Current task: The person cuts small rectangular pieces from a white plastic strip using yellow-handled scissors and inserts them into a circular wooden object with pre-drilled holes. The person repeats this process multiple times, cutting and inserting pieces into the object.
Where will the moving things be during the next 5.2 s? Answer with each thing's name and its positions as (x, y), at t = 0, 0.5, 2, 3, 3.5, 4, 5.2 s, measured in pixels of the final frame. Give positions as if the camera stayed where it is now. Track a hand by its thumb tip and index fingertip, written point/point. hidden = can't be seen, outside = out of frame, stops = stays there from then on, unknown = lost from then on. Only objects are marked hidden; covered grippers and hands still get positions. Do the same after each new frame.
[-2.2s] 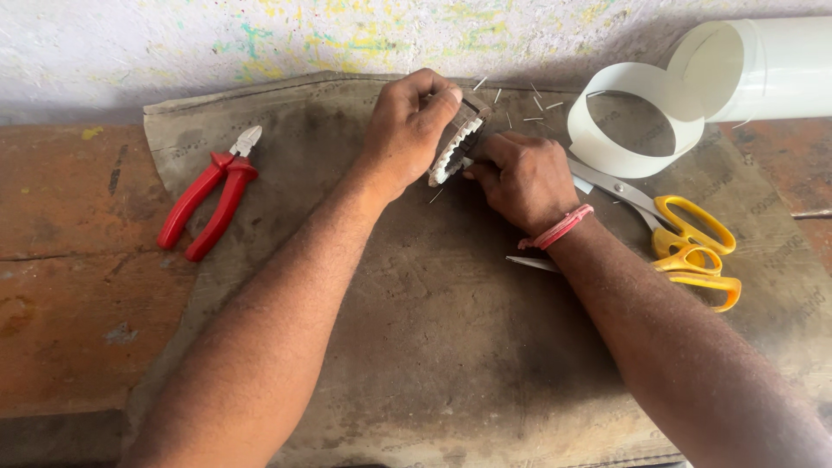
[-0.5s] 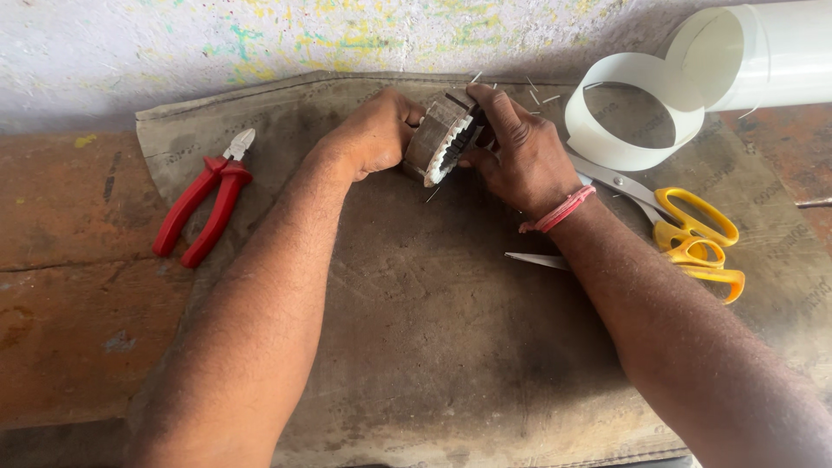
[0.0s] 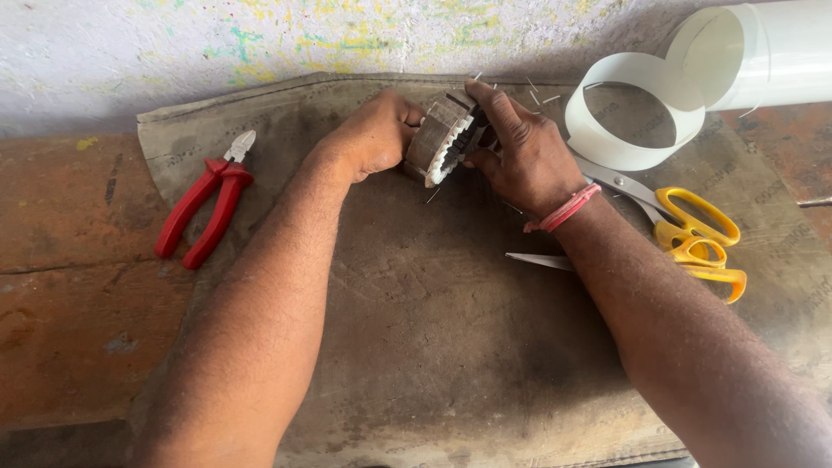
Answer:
left hand: (417, 141)/(428, 129) (424, 138)/(429, 124) (426, 138)/(430, 130) (399, 147)/(423, 122) (413, 147)/(425, 135) stops
right hand: (468, 159)/(472, 79) (466, 161)/(475, 86) (464, 161)/(466, 85) (469, 155)/(471, 136) (462, 153)/(471, 138) (461, 163)/(465, 157) (456, 162)/(457, 158)

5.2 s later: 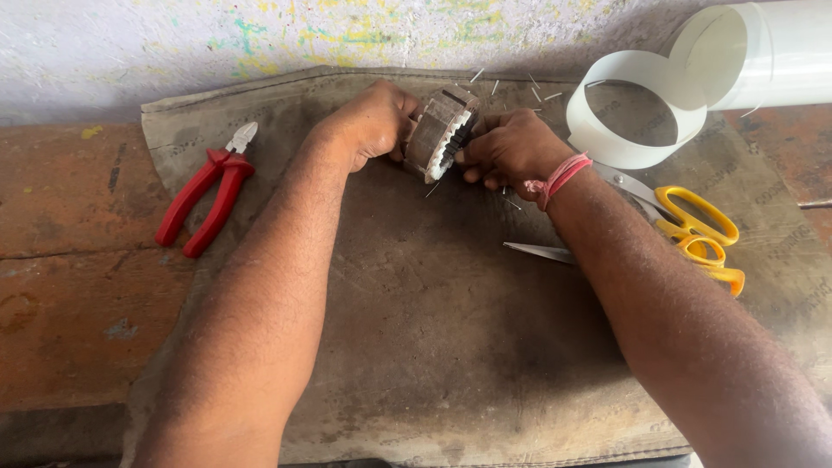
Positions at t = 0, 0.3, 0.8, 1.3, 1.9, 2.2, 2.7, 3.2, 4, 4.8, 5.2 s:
round slotted stator ring with white inserts: (441, 134) (441, 134) (443, 133) (443, 132) (446, 133) (452, 121) (443, 128) (440, 128) (449, 130) (450, 135) (444, 138)
smaller yellow-handled scissors: (695, 269) (695, 269) (695, 269) (695, 269) (695, 269) (600, 268) (558, 227) (522, 228) (556, 220) (578, 275) (578, 272)
left hand: (416, 139)/(428, 131) (416, 139)/(427, 130) (412, 133)/(437, 119) (412, 134)/(435, 111) (421, 87)/(427, 94) (484, 132)/(445, 82) (451, 107)/(438, 91) (450, 104)/(434, 92) (462, 108)/(427, 85) (471, 133)/(487, 99) (474, 150)/(478, 99)
right hand: (460, 154)/(462, 150) (459, 153)/(460, 150) (471, 148)/(474, 105) (464, 151)/(482, 116) (502, 147)/(519, 122) (572, 265)/(578, 244) (562, 212)/(546, 189) (494, 192)/(481, 161) (481, 192)/(475, 166) (511, 218)/(498, 190) (509, 214)/(503, 190)

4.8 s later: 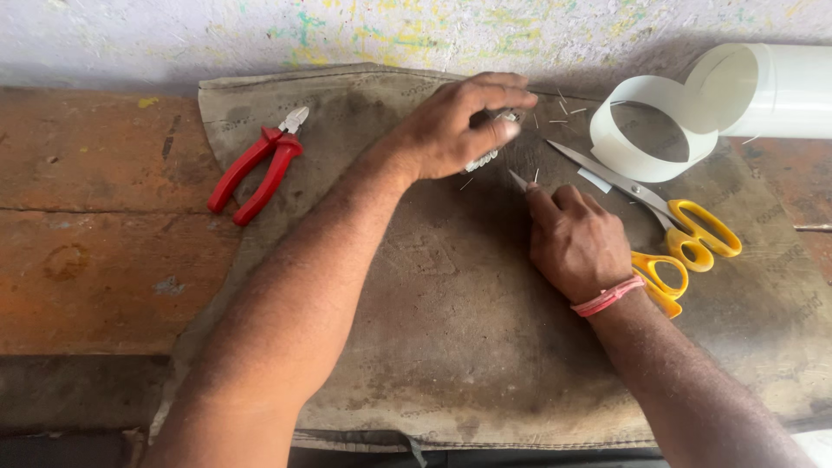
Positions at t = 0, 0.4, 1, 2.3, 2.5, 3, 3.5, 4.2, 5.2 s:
round slotted stator ring with white inserts: (486, 134) (481, 136) (469, 138) (501, 131) (502, 132) (511, 134) stops
smaller yellow-handled scissors: (624, 261) (623, 260) (623, 260) (612, 247) (614, 241) (625, 246) (624, 260) (609, 243) (619, 262)
left hand: (509, 133)/(525, 104) (511, 149)/(516, 103) (480, 92)/(471, 107) (503, 90)/(496, 101) (503, 92)/(496, 103) (519, 106)/(502, 107) (517, 105)/(505, 97) (521, 109)/(512, 105) (520, 105)/(490, 119)
right hand: (538, 217)/(526, 190) (536, 214)/(532, 191) (533, 214)/(530, 194) (520, 200)/(511, 175) (522, 198)/(510, 180) (520, 201)/(503, 185) (538, 210)/(527, 181) (519, 195)/(508, 176) (528, 206)/(522, 189)

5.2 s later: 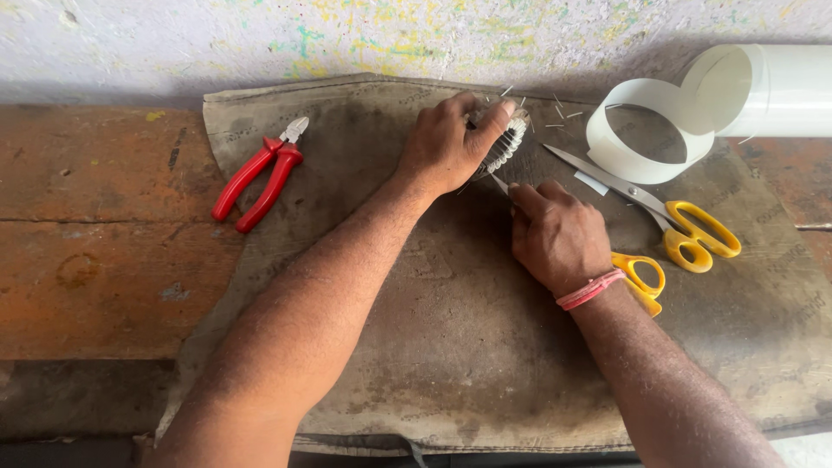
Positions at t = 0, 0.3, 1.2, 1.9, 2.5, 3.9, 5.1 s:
round slotted stator ring with white inserts: (501, 137) (500, 137) (500, 143) (501, 145) (513, 143) (484, 145) (481, 149)
smaller yellow-handled scissors: (608, 263) (605, 259) (599, 247) (669, 246) (670, 247) (702, 265) (687, 260)
left hand: (507, 112)/(481, 125) (510, 112)/(480, 122) (508, 120)/(481, 145) (510, 130)/(502, 112) (552, 174)/(511, 116) (482, 114)/(469, 87) (478, 116)/(472, 114)
right hand: (519, 210)/(513, 192) (515, 210)/(511, 194) (504, 208)/(496, 189) (566, 209)/(579, 211) (567, 210)/(575, 206) (609, 207)/(614, 199) (589, 207)/(587, 197)

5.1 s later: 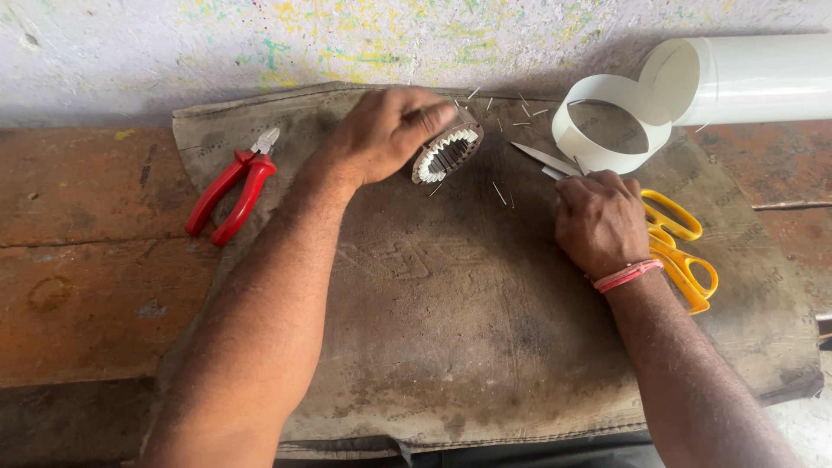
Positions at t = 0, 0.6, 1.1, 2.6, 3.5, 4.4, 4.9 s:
small white rectangular plastic piece: (553, 173) (553, 173) (553, 173) (527, 175) (521, 213) (518, 228) (525, 243)
left hand: (448, 114)/(445, 114) (434, 79)/(425, 104) (435, 80)/(430, 94) (518, 155)/(524, 153) (516, 196)/(520, 192) (511, 210)/(519, 167) (513, 221)/(520, 195)
right hand: (563, 199)/(562, 189) (577, 202)/(568, 185) (563, 192)/(561, 174) (553, 208)/(541, 183) (564, 184)/(564, 164) (523, 224)/(524, 208) (529, 232)/(529, 219)

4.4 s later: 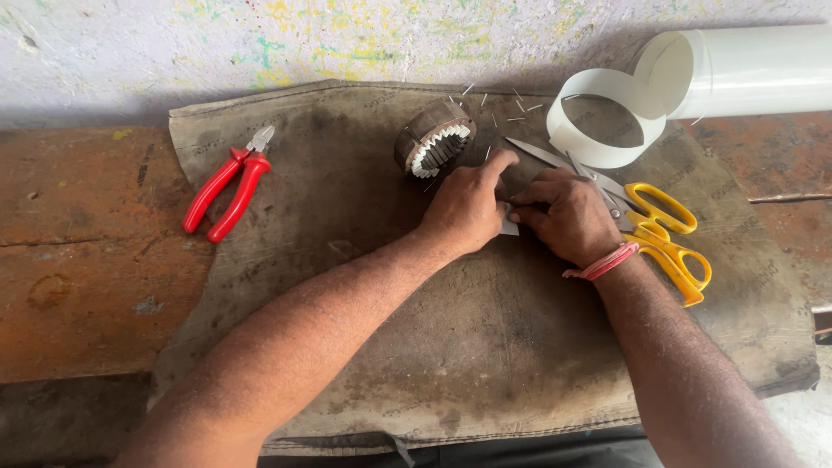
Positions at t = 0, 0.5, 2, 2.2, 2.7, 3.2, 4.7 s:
smaller yellow-handled scissors: (638, 234) (638, 234) (638, 234) (638, 234) (614, 203) (649, 246) (647, 241)
small white rectangular plastic piece: (508, 221) (515, 235) (510, 250) (511, 249) (510, 242) (517, 234) (523, 231)
left hand: (503, 205)/(510, 162) (505, 216)/(512, 189) (501, 227)/(514, 216) (498, 231)/(512, 221) (501, 251)/(505, 218) (523, 243)/(512, 198) (492, 261)/(508, 189)
right hand: (515, 218)/(516, 203) (521, 226)/(520, 213) (520, 250)/(516, 237) (526, 249)/(520, 239) (585, 196)/(595, 179) (582, 220)/(575, 209) (523, 228)/(531, 215)

